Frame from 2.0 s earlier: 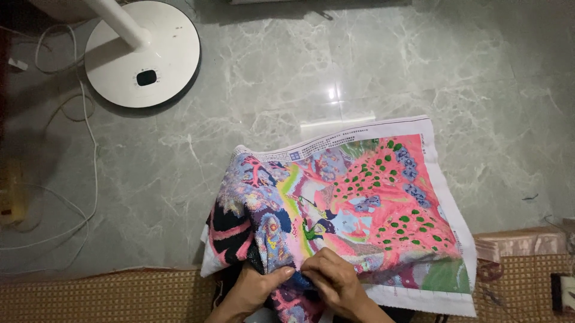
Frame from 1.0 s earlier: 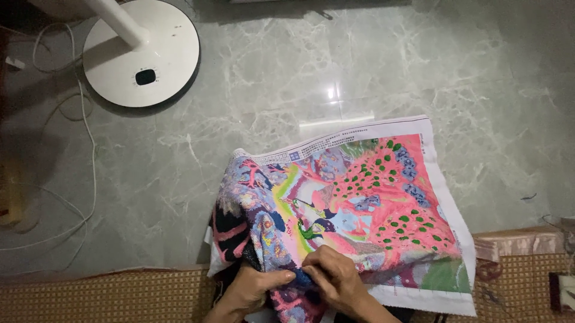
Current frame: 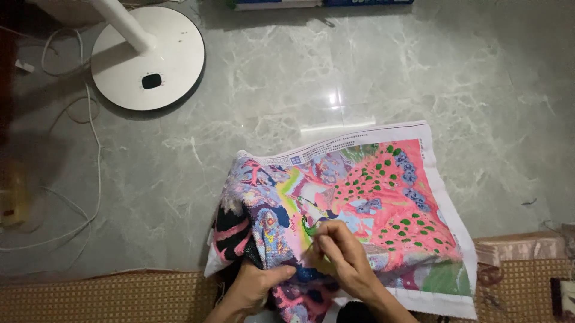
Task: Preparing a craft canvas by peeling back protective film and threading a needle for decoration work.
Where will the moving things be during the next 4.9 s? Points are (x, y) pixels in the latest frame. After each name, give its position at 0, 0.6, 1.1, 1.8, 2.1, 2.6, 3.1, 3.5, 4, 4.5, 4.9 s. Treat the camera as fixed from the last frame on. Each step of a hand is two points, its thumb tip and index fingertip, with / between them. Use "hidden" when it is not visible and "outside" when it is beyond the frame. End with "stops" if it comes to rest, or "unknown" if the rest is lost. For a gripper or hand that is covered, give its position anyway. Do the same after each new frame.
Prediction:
sewing needle with dark blue thread: (312, 238) (302, 268) (300, 268) (299, 267) (300, 267) (302, 266) (303, 267) (304, 269) (312, 274) (319, 278) (314, 271)
left hand: (288, 272)/(291, 254) (290, 275)/(289, 253) (291, 275)/(278, 243) (288, 273)/(285, 250) (287, 272)/(291, 251) (290, 273)/(295, 255) (292, 274)/(299, 261) (295, 278)/(300, 259) (297, 277)/(296, 254) (290, 277)/(291, 260) (295, 278)/(289, 251)
right hand: (323, 242)/(317, 240) (310, 278)/(306, 268) (307, 276)/(302, 268) (307, 275)/(304, 266) (308, 276)/(304, 269) (308, 273)/(304, 266) (308, 272)/(307, 268) (310, 271)/(311, 270) (298, 285)/(301, 275) (328, 290)/(322, 281) (320, 273)/(317, 266)

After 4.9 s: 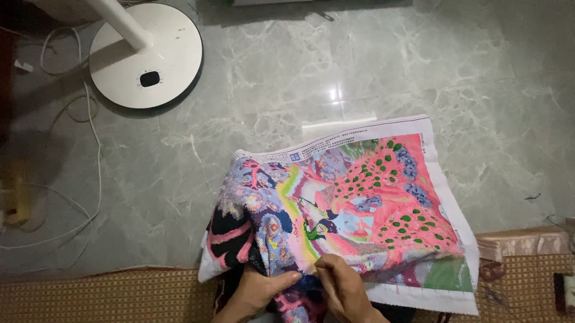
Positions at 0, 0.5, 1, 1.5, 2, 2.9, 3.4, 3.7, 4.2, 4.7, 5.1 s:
sewing needle with dark blue thread: (314, 270) (302, 270) (301, 270) (302, 269) (301, 270) (300, 270) (298, 270) (304, 267) (306, 251) (308, 235) (304, 264)
left hand: (294, 277)/(288, 250) (292, 277)/(282, 250) (293, 279)/(282, 251) (289, 276)/(282, 255) (289, 274)/(288, 252) (288, 273)/(294, 259) (289, 274)/(293, 253) (289, 278)/(293, 264) (289, 276)/(291, 254) stops
right hand: (319, 272)/(317, 266) (313, 283)/(306, 269) (314, 282)/(304, 269) (312, 276)/(306, 268) (310, 275)/(305, 270) (308, 274)/(304, 271) (304, 272)/(304, 267) (309, 268)/(309, 268) (295, 276)/(291, 260) (315, 238)/(313, 238) (313, 275)/(307, 264)

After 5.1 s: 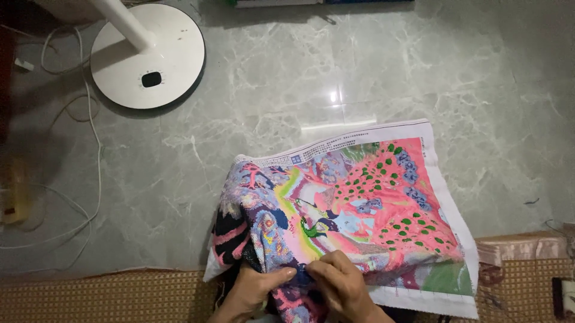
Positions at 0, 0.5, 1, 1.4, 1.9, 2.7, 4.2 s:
sewing needle with dark blue thread: (305, 266) (302, 267) (299, 269) (299, 267) (299, 265) (300, 266) (307, 280)
left hand: (289, 274)/(289, 252) (289, 275)/(289, 253) (290, 277)/(282, 256) (290, 274)/(275, 254) (287, 271)/(285, 248) (290, 273)/(295, 256) (291, 281)/(293, 264)
right hand: (313, 277)/(308, 267) (311, 275)/(305, 266) (309, 278)/(301, 267) (303, 279)/(300, 262) (309, 273)/(304, 265) (308, 271)/(306, 266) (312, 294)/(310, 281)

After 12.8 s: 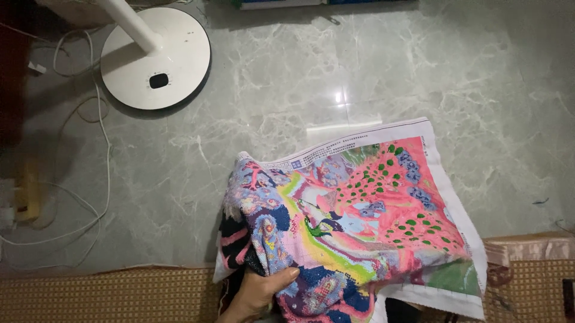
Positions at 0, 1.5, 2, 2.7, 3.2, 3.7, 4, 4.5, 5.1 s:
left hand: (292, 273)/(294, 255) (290, 271)/(293, 258) (288, 265)/(289, 249) (296, 269)/(290, 253) (294, 268)/(291, 254) (294, 274)/(291, 249) (293, 273)/(290, 248) (292, 273)/(288, 248) (291, 274)/(283, 247)

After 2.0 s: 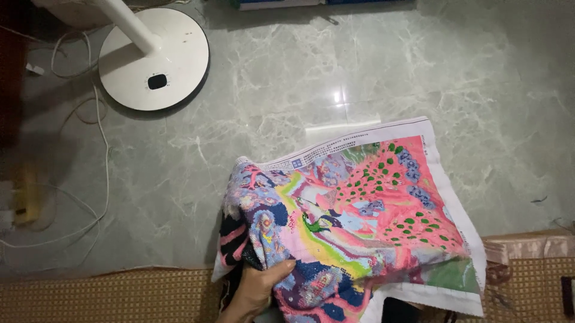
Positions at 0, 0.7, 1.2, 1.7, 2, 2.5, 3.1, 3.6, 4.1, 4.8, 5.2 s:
left hand: (288, 266)/(288, 250) (296, 270)/(290, 254) (294, 268)/(291, 254) (294, 275)/(291, 249) (293, 274)/(290, 249) (292, 274)/(288, 249) (292, 275)/(283, 248) (291, 274)/(282, 249) (289, 277)/(271, 266) (277, 267)/(275, 243) (208, 263)/(203, 250)

